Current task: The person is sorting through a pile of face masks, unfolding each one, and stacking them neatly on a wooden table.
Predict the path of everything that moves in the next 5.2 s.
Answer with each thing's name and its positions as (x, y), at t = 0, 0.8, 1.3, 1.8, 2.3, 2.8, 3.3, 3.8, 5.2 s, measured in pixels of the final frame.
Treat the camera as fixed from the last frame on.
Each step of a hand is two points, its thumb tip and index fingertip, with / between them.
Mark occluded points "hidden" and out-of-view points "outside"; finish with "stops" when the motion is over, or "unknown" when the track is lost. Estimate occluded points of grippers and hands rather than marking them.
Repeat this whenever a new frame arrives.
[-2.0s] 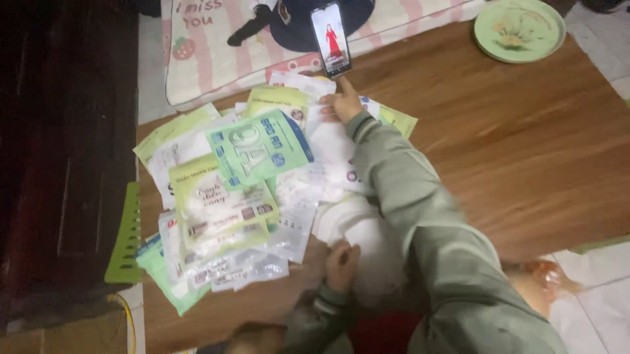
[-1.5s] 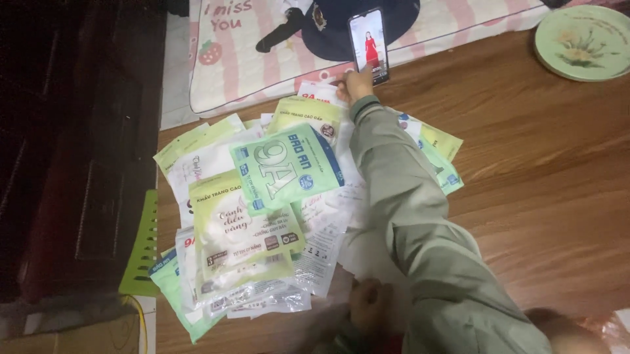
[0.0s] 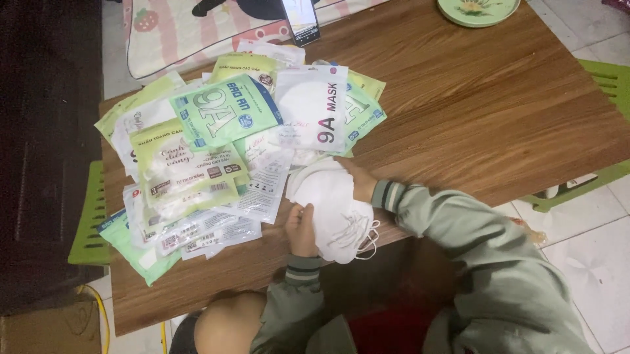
loose pile of white face masks: (313, 175) (426, 147) (437, 140) (447, 133) stops
white folded face mask: hidden hidden (440, 153) (440, 152) (397, 147) (344, 208) (353, 213) (346, 221) hidden
white folded face mask: hidden hidden hidden hidden hidden (454, 150) (454, 150) (454, 150) (362, 200)
left hand: (309, 207)/(309, 211) (316, 204)/(316, 206) (319, 206)/(322, 208) (319, 207)/(318, 211) (320, 207)/(320, 210) (322, 207)/(326, 206) (305, 200)/(324, 198) (329, 204)/(335, 205) (321, 206)/(331, 202)
right hand: (333, 184)/(335, 155) (437, 126)/(452, 97) (439, 130)/(462, 106) (458, 121)/(461, 110) (414, 118)/(409, 113) (341, 176)/(342, 173) (348, 182)/(347, 180) (339, 188)/(339, 184) (361, 176)/(362, 170)

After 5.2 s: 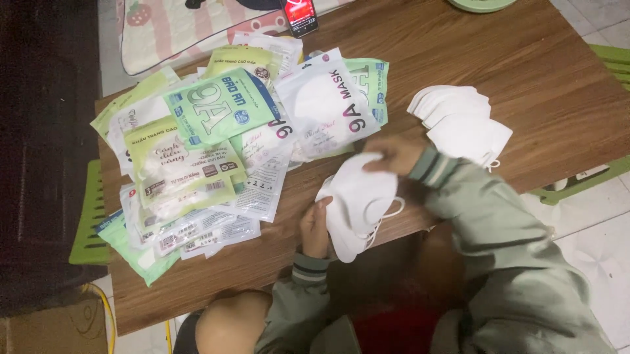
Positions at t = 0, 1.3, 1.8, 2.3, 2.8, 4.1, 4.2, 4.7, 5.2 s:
stack of white face masks: (345, 226) (349, 217) (349, 216) (348, 223) (350, 219) (352, 223) (352, 228) (360, 223) (361, 223)
white folded face mask: (362, 195) (350, 217) (350, 217) hidden hidden hidden hidden hidden hidden
white folded face mask: (467, 139) (456, 145) (455, 144) (372, 195) (351, 219) hidden hidden hidden hidden
white folded face mask: hidden hidden hidden (475, 141) (475, 141) (387, 195) (369, 216) (360, 220) (362, 220)
white folded face mask: hidden hidden hidden hidden hidden (459, 143) (459, 143) (459, 143) (445, 143)
left hand: (321, 202)/(331, 197) (331, 205)/(335, 197) (331, 204)/(335, 197) (325, 201)/(336, 204) (335, 204)/(339, 205) (334, 204)/(337, 199) (335, 206)/(338, 201) (339, 204)/(344, 218) (340, 207)/(342, 220)
right hand: (361, 170)/(362, 163) (454, 144)/(471, 110) (470, 126)/(466, 119) (370, 191)/(367, 172) (375, 169)/(372, 140) (378, 196)/(385, 182) (362, 216)/(362, 193) (396, 150)/(398, 124) (439, 142)/(462, 113)

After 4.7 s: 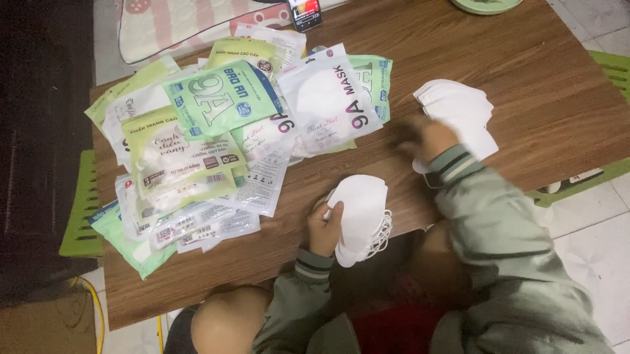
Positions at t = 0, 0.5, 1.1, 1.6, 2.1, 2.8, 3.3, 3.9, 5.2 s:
loose pile of white face masks: (458, 115) (458, 115) (458, 115) (458, 115) (458, 115) (433, 127) (429, 129) (422, 135) (434, 128)
white folded face mask: (469, 140) (446, 140) (447, 135) (372, 198) (360, 216) (361, 217) (360, 218) (361, 218) hidden
white folded face mask: hidden hidden hidden (458, 122) (458, 122) (430, 140) (429, 142) (422, 148) (388, 180)
left hand: (338, 199)/(342, 213) (339, 202)/(340, 215) (341, 198)/(343, 212) (334, 199)/(341, 207) (340, 201)/(344, 210) (339, 204)/(341, 204) (340, 204)/(342, 201) (339, 204)/(340, 201) (336, 201)/(336, 193)
right hand: (396, 147)/(399, 122) (438, 141)/(462, 113) (474, 125)/(469, 109) (374, 169)/(371, 162) (409, 125)/(412, 115) (441, 140)/(451, 120) (434, 132)/(452, 105) (428, 137)/(440, 117) (386, 152)/(382, 151)

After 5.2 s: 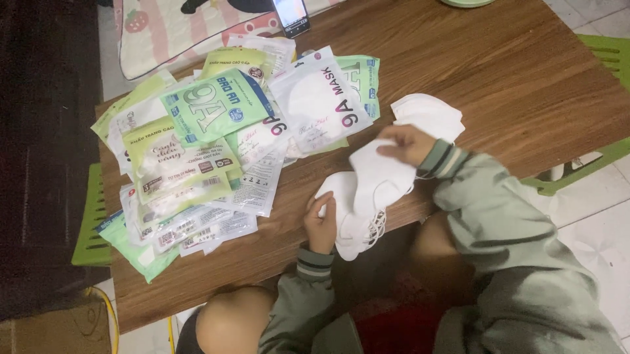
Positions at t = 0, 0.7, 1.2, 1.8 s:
stack of white face masks: (348, 216) (348, 210) (368, 187) (396, 161)
white folded face mask: (379, 176) (350, 210) (368, 188) (397, 161)
left hand: (332, 200)/(332, 193) (330, 197)/(332, 196) (352, 177)/(342, 163) (358, 187)/(348, 175)
right hand: (377, 148)/(373, 148) (388, 138)/(399, 116) (364, 187)/(384, 142) (396, 158)/(413, 113)

